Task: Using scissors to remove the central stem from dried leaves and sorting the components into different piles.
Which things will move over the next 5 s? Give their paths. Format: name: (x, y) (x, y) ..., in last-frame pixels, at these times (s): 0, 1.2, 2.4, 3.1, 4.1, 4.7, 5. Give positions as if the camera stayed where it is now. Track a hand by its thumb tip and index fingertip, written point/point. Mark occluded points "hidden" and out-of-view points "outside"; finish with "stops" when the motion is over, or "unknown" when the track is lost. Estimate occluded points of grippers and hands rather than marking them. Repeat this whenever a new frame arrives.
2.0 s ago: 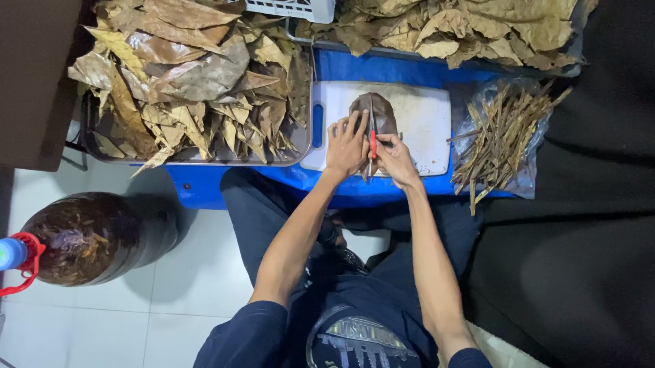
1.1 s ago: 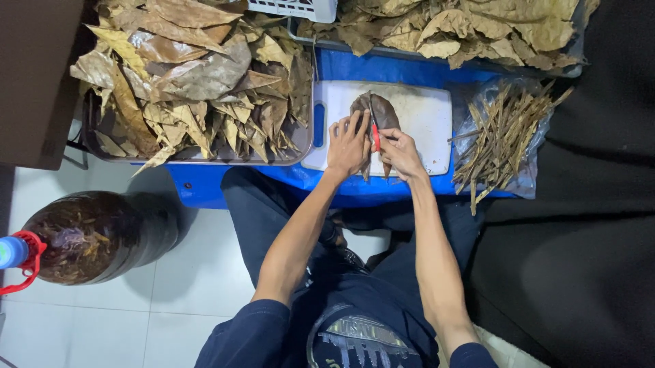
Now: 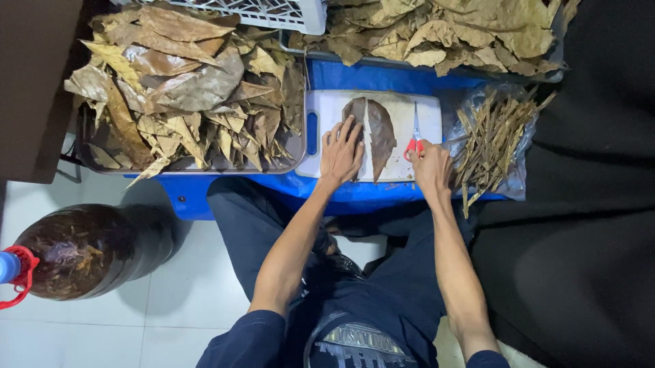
red-handled scissors: (416, 139) (416, 140) (416, 140) (416, 140) (414, 133) (393, 194) (384, 201)
glossy brown leaf half: (354, 125) (347, 130) (174, 38) stops
narrow brown leaf half: (382, 136) (377, 132) (352, 132) (356, 149) (374, 138) (369, 132) (370, 132)
left hand: (360, 142)/(360, 125) (351, 136)/(351, 116) (203, 63)/(188, 45) (352, 157)/(366, 150) (365, 178)/(367, 163) (371, 169)/(364, 159) (370, 173)/(365, 157)
right hand: (408, 153)/(417, 148) (387, 127)/(396, 110) (260, 142)/(265, 109) (383, 169)/(375, 155) (413, 147)/(423, 136) (393, 202)/(383, 200) (386, 211)/(376, 210)

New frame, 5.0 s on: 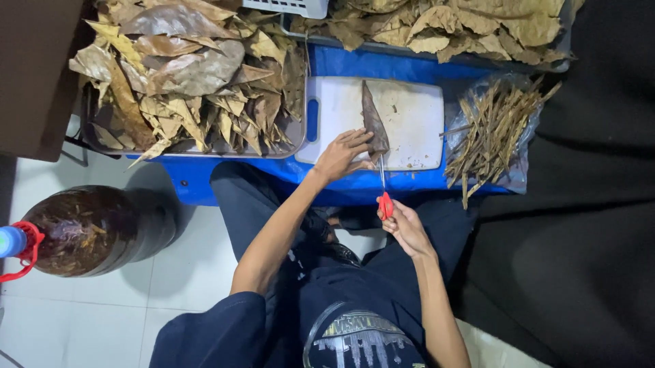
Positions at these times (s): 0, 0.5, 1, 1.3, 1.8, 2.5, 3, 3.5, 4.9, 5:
red-handled scissors: (385, 193) (378, 192) (377, 192) (377, 192) (376, 192) (376, 184) (372, 181) (371, 181) (369, 172) (369, 171)
left hand: (373, 166)/(369, 150) (374, 172)/(370, 151) (371, 163)/(367, 152) (364, 147)/(369, 139) (364, 147)/(370, 132) (361, 149)/(371, 134) (359, 147)/(371, 132) (361, 142)/(370, 129) stops
right hand: (388, 205)/(378, 203) (384, 207)/(373, 198) (382, 206)/(372, 201) (381, 206)/(373, 200) (379, 208)/(373, 198) (380, 199)/(370, 191) (376, 195)/(366, 189) (374, 197)/(367, 189) (372, 185)/(364, 185) (373, 184)/(365, 185)

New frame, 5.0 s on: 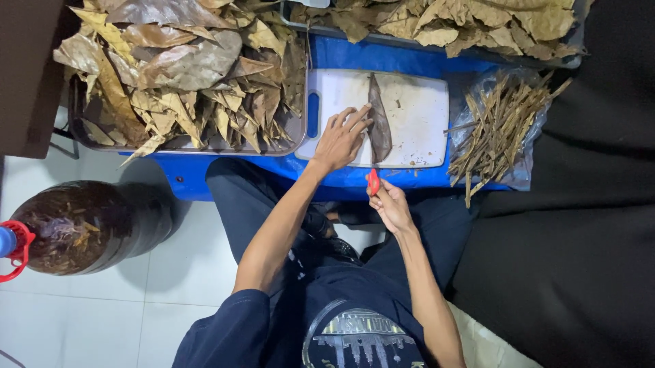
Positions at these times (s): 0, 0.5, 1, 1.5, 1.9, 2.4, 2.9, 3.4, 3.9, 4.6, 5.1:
red-handled scissors: (372, 170) (375, 169) (375, 163) (373, 163) (372, 164) (373, 165) (371, 155) (371, 152) (370, 152) (373, 153) (374, 143)
left hand: (361, 135)/(371, 121) (360, 136)/(368, 121) (361, 136)/(364, 109) (361, 136)/(366, 110) (364, 138)/(365, 130) (365, 135)/(364, 133) stops
right hand: (375, 182)/(367, 182) (378, 180)/(367, 179) (379, 172)/(370, 176) (373, 174)/(367, 175) (373, 175)/(367, 175) (375, 175)/(367, 177) (373, 166)/(365, 166) (372, 163)/(361, 160) (372, 164)/(361, 161) (376, 163)/(362, 163) (377, 153)/(368, 159)

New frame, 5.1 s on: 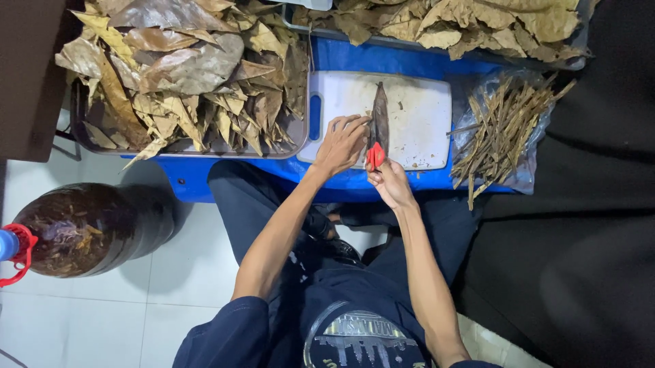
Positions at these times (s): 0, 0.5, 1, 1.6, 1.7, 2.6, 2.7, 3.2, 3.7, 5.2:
red-handled scissors: (376, 144) (376, 143) (369, 156) (367, 153) (368, 153) (369, 153) (370, 151) (370, 147) stops
narrow brown leaf half: (382, 123) (383, 125) (376, 133) (375, 134) (375, 134) (374, 136) (375, 136) (377, 136) stops
left hand: (366, 138)/(366, 136) (367, 140)/(369, 137) (365, 121)/(360, 128) (363, 122)/(359, 130) (363, 122)/(359, 130) (364, 123)/(359, 132) (365, 124)/(360, 133) (366, 126)/(361, 134) (364, 119)/(360, 127) (363, 115)/(360, 122)
right hand: (379, 153)/(369, 159) (380, 155)/(372, 157) (372, 167)/(363, 163) (369, 165)/(361, 161) (370, 164)/(362, 164) (372, 164)/(362, 164) (372, 162)/(363, 164) stops

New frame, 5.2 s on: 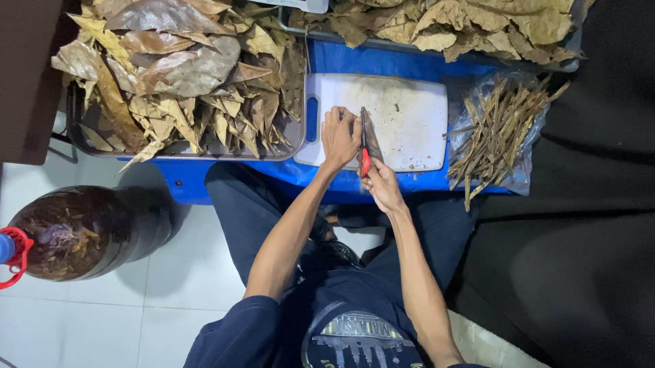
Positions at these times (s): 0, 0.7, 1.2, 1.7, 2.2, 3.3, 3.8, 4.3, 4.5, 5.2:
red-handled scissors: (364, 150) (366, 145) (365, 144) (365, 144) (369, 138) (417, 135) stops
narrow brown leaf half: (372, 145) (373, 146) (372, 146) (373, 147) (374, 157) (380, 173) (322, 140) (231, 123) (268, 144) (268, 144)
thin leaf stem: hidden (361, 156) (359, 155) (360, 155) (362, 151) (334, 137) (334, 137) (334, 137) (334, 137) (466, 159)
left hand: (360, 119)/(357, 126) (362, 125)/(357, 133) (361, 124)/(358, 132) (360, 124)/(357, 133) (357, 120)/(354, 130) (384, 168)/(390, 152) (324, 123)/(332, 120) (232, 128)/(226, 121) (259, 137)/(259, 129) (387, 166)/(383, 145)
right hand: (367, 162)/(359, 163) (368, 157)/(360, 158) (367, 155)/(358, 154) (366, 156)/(359, 159) (372, 148)/(363, 148) (385, 178)/(393, 168) (350, 124)/(351, 106) (252, 144)/(254, 126) (315, 131)/(327, 114) (448, 148)/(445, 143)

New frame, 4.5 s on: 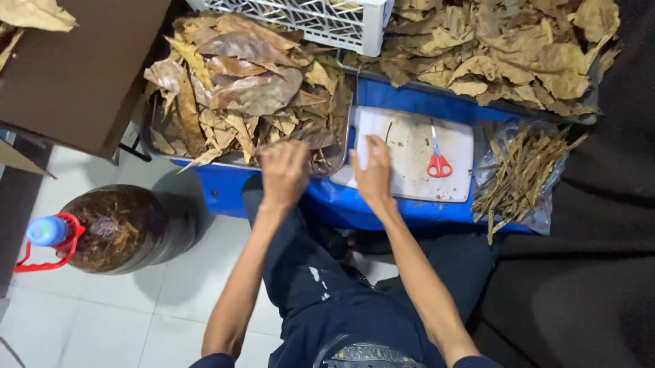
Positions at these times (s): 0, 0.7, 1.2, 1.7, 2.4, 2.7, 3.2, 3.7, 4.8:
thin leaf stem: (386, 143) (500, 189) hidden hidden hidden hidden hidden hidden hidden
whole reddish-brown oval leaf: hidden outside outside outside outside outside outside outside (385, 166)
left hand: (304, 151)/(305, 143) (414, 191)/(412, 171) (501, 225)/(523, 200) (415, 30)/(429, 12) outside outside outside outside (407, 185)/(420, 164)
right hand: (352, 152)/(364, 138) (473, 181)/(471, 176) (529, 201)/(531, 200) (486, 94)/(499, 65) outside outside outside outside (421, 169)/(420, 164)

